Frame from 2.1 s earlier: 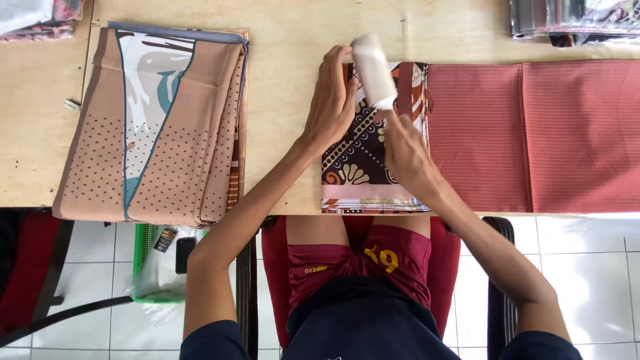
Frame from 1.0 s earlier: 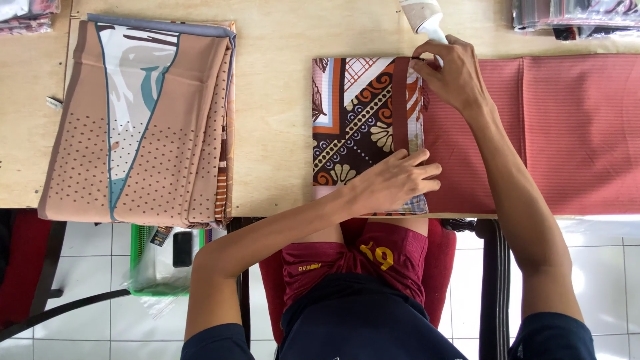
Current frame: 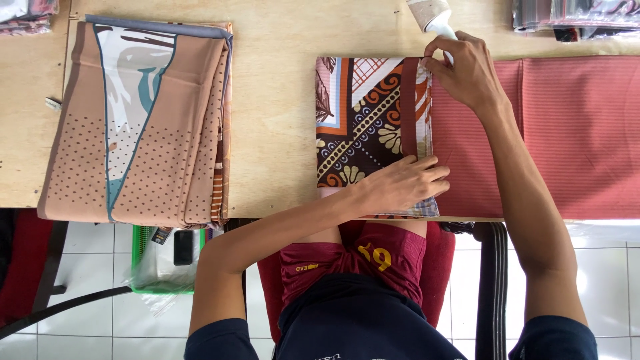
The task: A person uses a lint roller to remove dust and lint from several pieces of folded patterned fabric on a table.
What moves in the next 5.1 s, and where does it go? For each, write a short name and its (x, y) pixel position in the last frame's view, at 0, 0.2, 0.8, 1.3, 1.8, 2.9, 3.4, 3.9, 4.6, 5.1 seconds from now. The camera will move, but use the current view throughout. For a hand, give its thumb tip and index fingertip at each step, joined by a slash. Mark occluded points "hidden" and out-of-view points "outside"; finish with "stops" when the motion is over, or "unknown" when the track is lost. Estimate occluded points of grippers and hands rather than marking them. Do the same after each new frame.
white lint roller: (434, 18) (432, 19) (339, 124) (338, 69) (338, 123) (342, 212) (425, 216) (375, 206) (382, 201) (516, 197)
left hand: (419, 185)/(439, 185) (421, 184)/(437, 186) (372, 226)/(396, 194) (367, 220)/(393, 185) (366, 89)/(372, 89) (311, 166)/(322, 136) (324, 164)/(323, 135) (329, 169)/(329, 138) (333, 166)/(333, 136) (366, 125)/(360, 102)
right hand: (427, 61)/(425, 57) (426, 60)/(425, 57) (377, 128)/(374, 116) (374, 80)/(374, 64) (379, 135)/(371, 114) (334, 256)/(324, 246) (410, 253)/(398, 251) (370, 247)/(362, 248) (376, 241)/(365, 241) (462, 221)/(478, 215)

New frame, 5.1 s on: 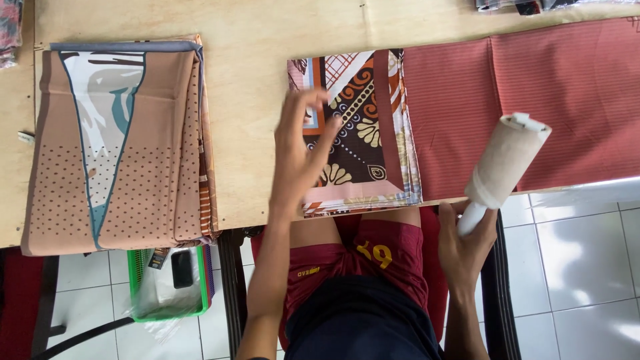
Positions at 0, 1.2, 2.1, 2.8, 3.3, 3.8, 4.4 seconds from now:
white lint roller: (500, 172) (433, 138) (437, 167) (441, 173) (344, 133) (312, 74) (313, 92)
left hand: (340, 117)/(332, 95) (393, 48)/(388, 47) (364, 103)/(364, 78) (345, 166)/(340, 134) (368, 231)/(388, 192) (367, 237)/(385, 189) (362, 232)/(381, 193)
right hand: (451, 203)/(466, 195) (405, 186)/(428, 182) (418, 216)/(422, 209) (432, 219)/(438, 222) (384, 153)/(376, 132) (353, 76)/(343, 61) (352, 98)/(344, 83)

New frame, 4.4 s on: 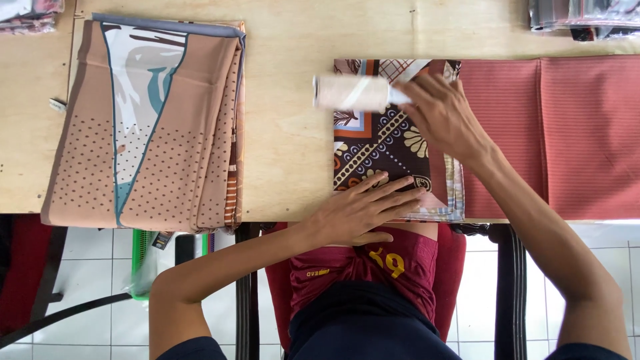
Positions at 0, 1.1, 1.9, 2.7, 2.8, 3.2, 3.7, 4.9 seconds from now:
white lint roller: (360, 93) (343, 112) (356, 108) (358, 225) (352, 251) (307, 258) (302, 249) (198, 279)
long red fabric with batik-patterned end: (498, 139) (498, 139) (498, 139) (498, 139) (498, 139) (500, 145) (499, 144) (400, 145)
left hand: (395, 241)/(420, 204) (394, 249)/(421, 204) (392, 196)/(406, 165) (384, 112)/(384, 103) (371, 89)/(371, 83) (347, 74)/(335, 73) (346, 72)/(341, 57) (241, 85)/(243, 83)
right hand: (401, 104)/(393, 88) (381, 113)/(372, 100) (397, 120)/(393, 100) (405, 229)/(392, 211) (387, 243)/(388, 223) (352, 206)/(328, 210) (338, 211)/(343, 209) (243, 217)/(249, 220)

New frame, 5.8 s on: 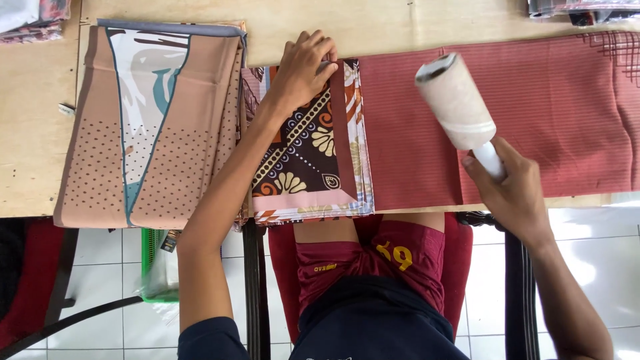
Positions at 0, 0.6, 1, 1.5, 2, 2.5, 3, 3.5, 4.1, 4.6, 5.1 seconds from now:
white lint roller: (461, 112) (410, 143) (388, 181) (480, 181) (475, 180) (419, 180) (422, 176) (511, 174) (380, 97) (420, 81) (374, 82)
left hand: (336, 65)/(333, 63) (366, 140)/(364, 110) (371, 165)/(370, 130) (374, 163)/(371, 128) (372, 160)/(368, 125) (370, 160)/(367, 124) (372, 160)/(369, 125) (373, 160)/(368, 124) (357, 102)/(354, 69) (360, 97)/(353, 65) (362, 97)/(354, 67)
right hand: (468, 160)/(478, 171) (417, 216)/(417, 197) (387, 235)/(375, 243) (458, 244)/(444, 239) (467, 238)/(450, 235) (425, 242)/(411, 239) (422, 242)/(409, 240) (496, 230)/(480, 229) (384, 157)/(375, 154) (418, 133)/(411, 129) (382, 136)/(374, 133)

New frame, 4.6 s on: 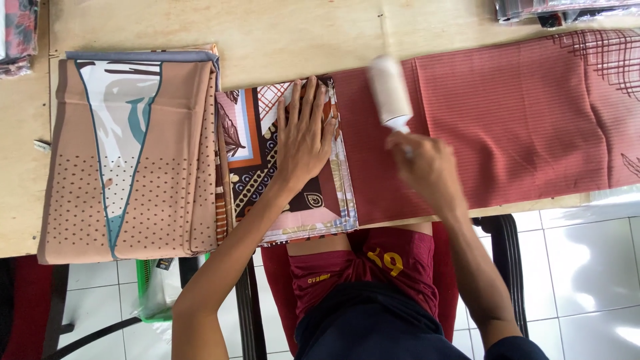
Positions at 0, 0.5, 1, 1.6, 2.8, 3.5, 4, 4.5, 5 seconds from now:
white lint roller: (392, 100) (347, 104) (457, 81) (392, 86) (471, 82) (499, 108) (441, 153) (374, 196) (490, 185)
left hand: (334, 119)/(325, 88) (336, 119)/(326, 89) (334, 120)/(325, 87) (329, 89)/(325, 76) (348, 97)/(334, 60) stops
right hand: (395, 151)/(388, 147) (360, 156)/(352, 154) (452, 126)/(442, 129) (396, 133)/(385, 139) (461, 129)/(451, 135) (485, 152)/(473, 157) (438, 200)/(429, 196) (380, 242)/(372, 241) (476, 233)/(465, 233)

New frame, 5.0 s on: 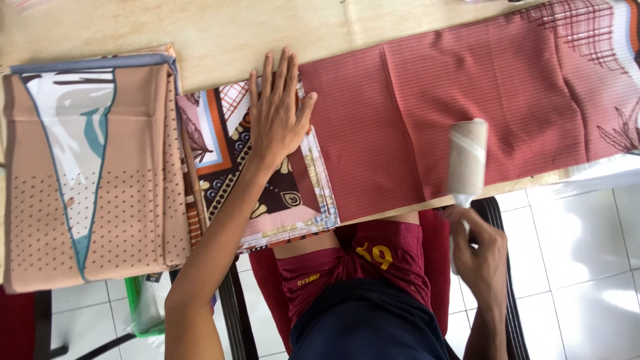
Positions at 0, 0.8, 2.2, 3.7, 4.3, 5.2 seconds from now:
white lint roller: (466, 170) (334, 134) (243, 232) (339, 196) (344, 197) (354, 188)
left hand: (316, 93)/(293, 53) (344, 253)/(359, 224) (184, 206)/(200, 173) (236, 198)/(232, 172) stops
right hand: (456, 221)/(446, 221) (365, 155)/(359, 140) (250, 277)/(255, 288) (347, 240)/(338, 242) (359, 249)/(360, 235) (371, 239)/(374, 231)

